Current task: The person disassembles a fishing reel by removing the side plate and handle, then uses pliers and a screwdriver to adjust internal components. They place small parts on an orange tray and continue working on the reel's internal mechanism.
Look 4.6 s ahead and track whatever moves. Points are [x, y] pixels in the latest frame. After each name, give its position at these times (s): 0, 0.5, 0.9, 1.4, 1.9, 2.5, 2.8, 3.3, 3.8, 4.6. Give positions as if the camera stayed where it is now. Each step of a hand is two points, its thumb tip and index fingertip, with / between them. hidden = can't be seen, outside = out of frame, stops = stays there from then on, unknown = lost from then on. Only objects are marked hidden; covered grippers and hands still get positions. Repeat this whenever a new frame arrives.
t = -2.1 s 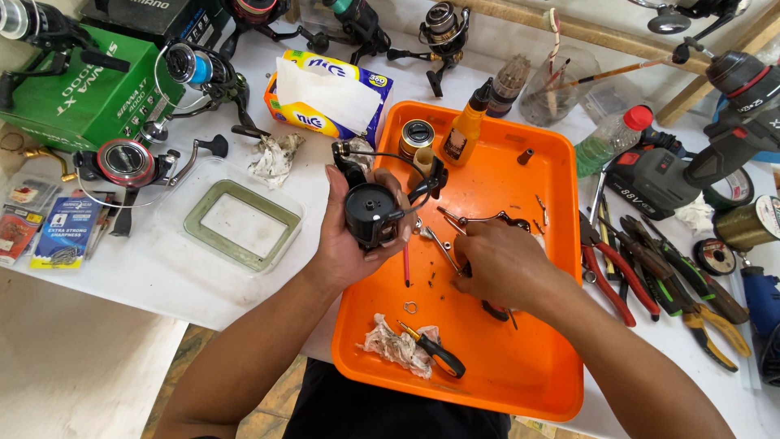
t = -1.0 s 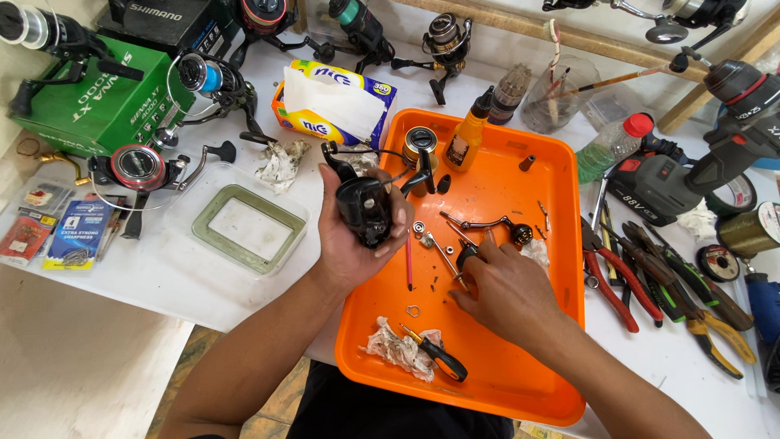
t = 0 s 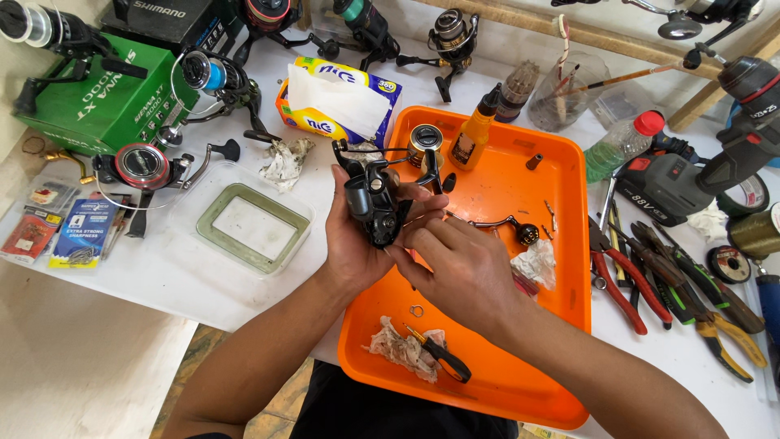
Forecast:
black spinning reel body with rotor: [374, 202] [380, 205] [380, 206] [381, 206] [381, 209] [404, 258] [393, 239] [371, 216] [385, 230] [400, 250]
left hand: [330, 170]/[395, 182] [341, 175]/[403, 191] [341, 174]/[404, 189] [340, 171]/[403, 189] [341, 171]/[403, 188] [367, 209]/[434, 257] [354, 193]/[423, 231] [320, 177]/[401, 203] [336, 193]/[412, 220] [356, 235]/[429, 236]
right hand: [395, 240]/[409, 247] [397, 241]/[416, 244] [402, 237]/[419, 243] [396, 239]/[414, 242] [434, 240]/[447, 251] [511, 211]/[517, 228] [503, 201]/[509, 201] [460, 249]/[454, 234] [448, 239]/[452, 226] [460, 192]/[463, 183]

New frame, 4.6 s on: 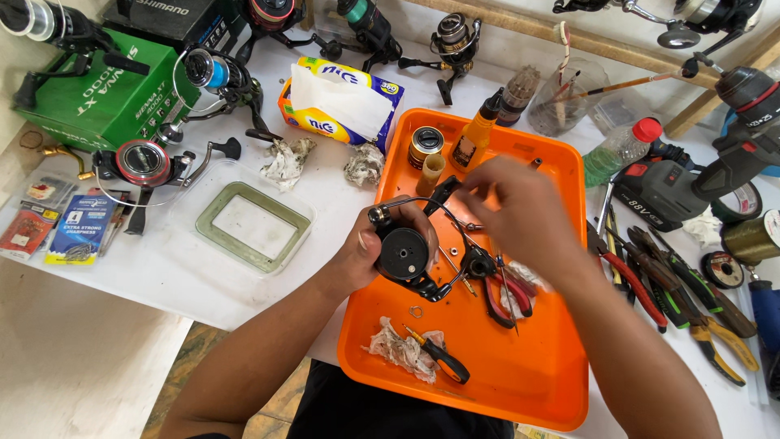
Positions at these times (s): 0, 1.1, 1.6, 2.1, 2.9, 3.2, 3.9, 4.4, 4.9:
black spinning reel body with rotor: [403, 252] [416, 248] [403, 233] [407, 236] [424, 246] stops
left hand: [360, 237]/[431, 238] [378, 238]/[431, 233] [364, 205]/[426, 214] [366, 211]/[430, 216] [416, 238]/[440, 229] [422, 238]/[438, 228] [430, 245]/[443, 231] stops
right hand: [461, 196]/[465, 187] [457, 229]/[463, 225] [465, 260]/[464, 248] [462, 254]/[465, 245] [451, 257]/[454, 242] [441, 249]/[443, 240] [447, 258]/[451, 248] [442, 261]/[452, 248] [443, 266]/[458, 256]

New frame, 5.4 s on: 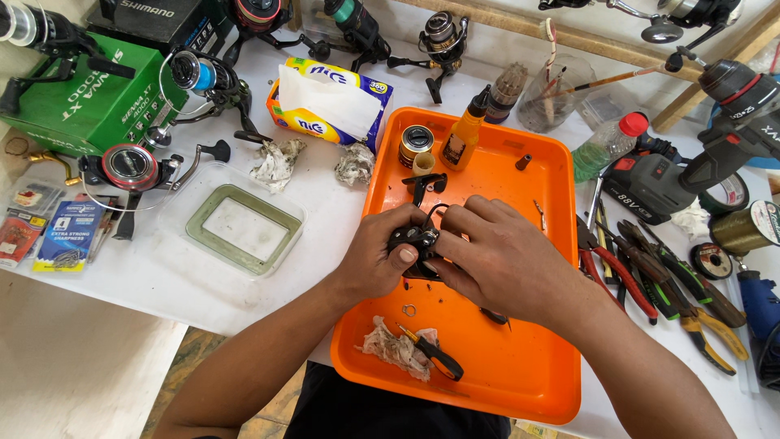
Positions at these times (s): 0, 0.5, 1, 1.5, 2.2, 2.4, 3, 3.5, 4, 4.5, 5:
black spinning reel body with rotor: [416, 245] [416, 246] [416, 246] [419, 252] [422, 251] [421, 250] [424, 256] [427, 258] [425, 253] [397, 201] [400, 203]
left hand: [421, 247]/[432, 232] [421, 248]/[435, 234] [421, 248]/[434, 234] [424, 251]/[437, 235] [420, 247]/[432, 237] [420, 247]/[431, 237] [435, 273]/[441, 241] [438, 275]/[442, 240] [439, 268]/[439, 234] [395, 192]/[400, 182] [430, 219]/[406, 190]
right hand: [429, 260]/[450, 255] [425, 262]/[449, 260] [431, 259]/[451, 260] [429, 277]/[452, 262] [422, 275]/[437, 247] [424, 275]/[438, 255] [436, 270]/[449, 263] [433, 274]/[449, 261] [439, 267]/[457, 264] [465, 301]/[466, 282] [386, 341]/[397, 339]

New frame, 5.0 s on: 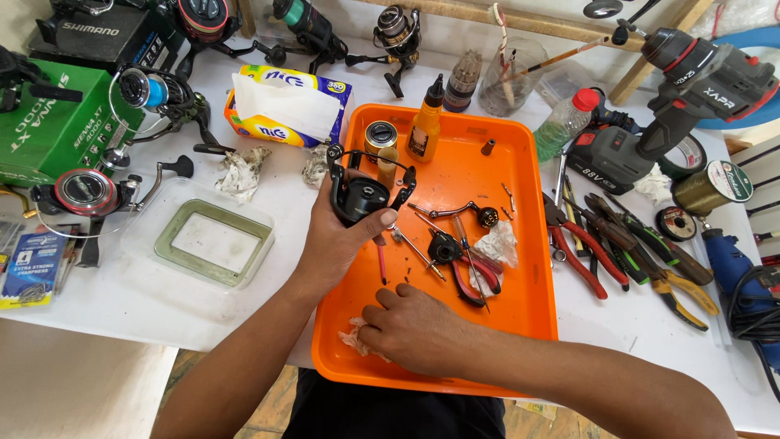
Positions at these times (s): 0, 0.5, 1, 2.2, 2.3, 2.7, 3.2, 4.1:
black spinning reel body with rotor: [362, 199] [374, 217] [395, 244] [402, 259] [402, 261] [403, 261] [408, 259] [398, 261]
large red-handled combination pliers: [569, 234] [569, 234] [572, 225] [461, 249] [457, 251] [451, 255] [466, 263] [452, 248]
small silver rotor nut: hidden [382, 213] [403, 244] hidden hidden hidden hidden hidden
left hand: [393, 212]/[368, 185] [407, 242]/[384, 198] [423, 272]/[407, 222] [421, 292]/[416, 242] [419, 293]/[416, 243] [420, 292]/[417, 245] [427, 263]/[413, 239] [412, 297]/[415, 253]
right hand: [368, 338]/[378, 334] [542, 239]/[540, 225] [563, 273]/[585, 221] [571, 234]/[531, 213] [572, 234]/[531, 213] [569, 238]/[532, 220] [550, 308]/[523, 266] [536, 226]/[523, 223]

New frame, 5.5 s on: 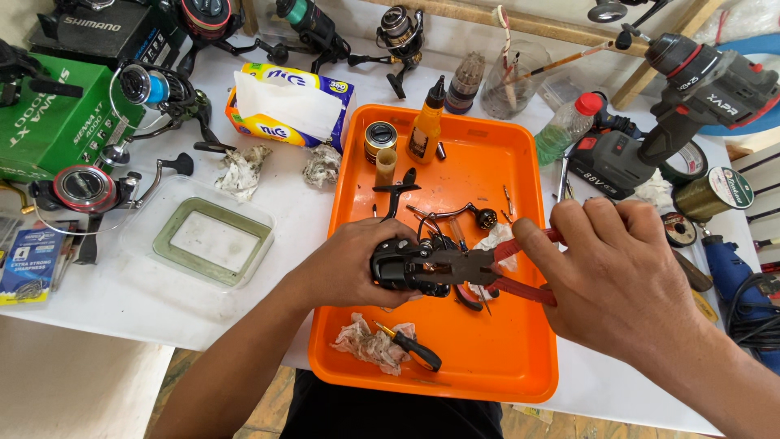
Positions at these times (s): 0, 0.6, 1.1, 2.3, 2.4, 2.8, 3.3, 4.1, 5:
black spinning reel body with rotor: [399, 265] [399, 269] [393, 266] [394, 273] [395, 274] [400, 270] [402, 272] [387, 271] [372, 218]
large red-handled combination pliers: [478, 266] [475, 271] [500, 265] [474, 279] [474, 279] [477, 275] [480, 278] [550, 224] [464, 285]
small silver rotor nut: hidden hidden hidden hidden hidden hidden hidden [391, 273] [377, 216]
left hand: [413, 298]/[414, 251] [412, 302]/[416, 256] [413, 305]/[411, 243] [415, 300]/[418, 257] [417, 301]/[417, 257] [418, 295]/[417, 254] [417, 290]/[416, 256] [409, 306]/[402, 259] [402, 246]/[373, 199]
right hand: [519, 253]/[534, 230] [540, 241]/[533, 238] [609, 241]/[573, 231] [500, 262]/[543, 250] [502, 259]/[544, 250] [545, 243]/[542, 249] [563, 275]/[542, 260] [612, 255]/[620, 209] [481, 311]/[489, 275]

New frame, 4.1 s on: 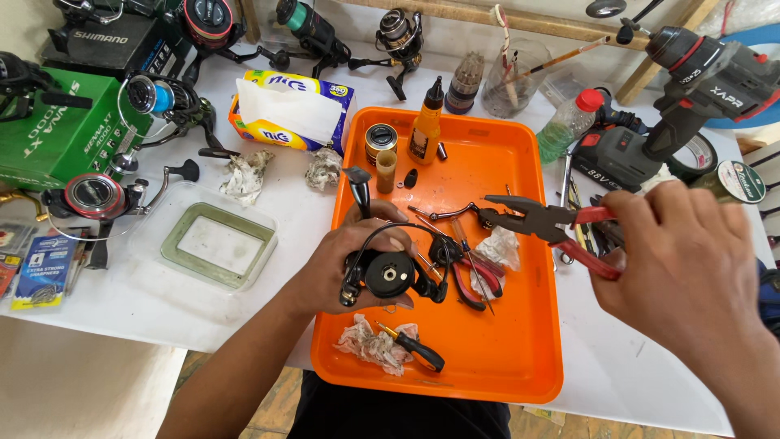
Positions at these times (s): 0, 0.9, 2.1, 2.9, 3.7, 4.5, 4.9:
black spinning reel body with rotor: [385, 272] [370, 220] [380, 222] [384, 240] [391, 246] [390, 247] [385, 255]
large red-handled combination pliers: [548, 223] [463, 286] [410, 311] [419, 319] stops
small silver rotor nut: [389, 274] [375, 218] [384, 221] [388, 240] [400, 247] [397, 248] [394, 255]
thin metal retaining ring: [387, 307] [387, 307] [387, 307] hidden [398, 246] [395, 248] [392, 253]
left hand: [407, 307]/[400, 260] [401, 247]/[372, 201] [404, 250]/[376, 203] [407, 262]/[385, 219] [407, 268]/[394, 220] [406, 268]/[395, 221] [405, 274]/[390, 233]
right hand: [615, 254]/[622, 207] [484, 312]/[492, 276] [401, 315]/[415, 306] [408, 324]/[411, 321] [410, 238]/[409, 230] [401, 244]/[405, 229] [398, 256]/[403, 245]

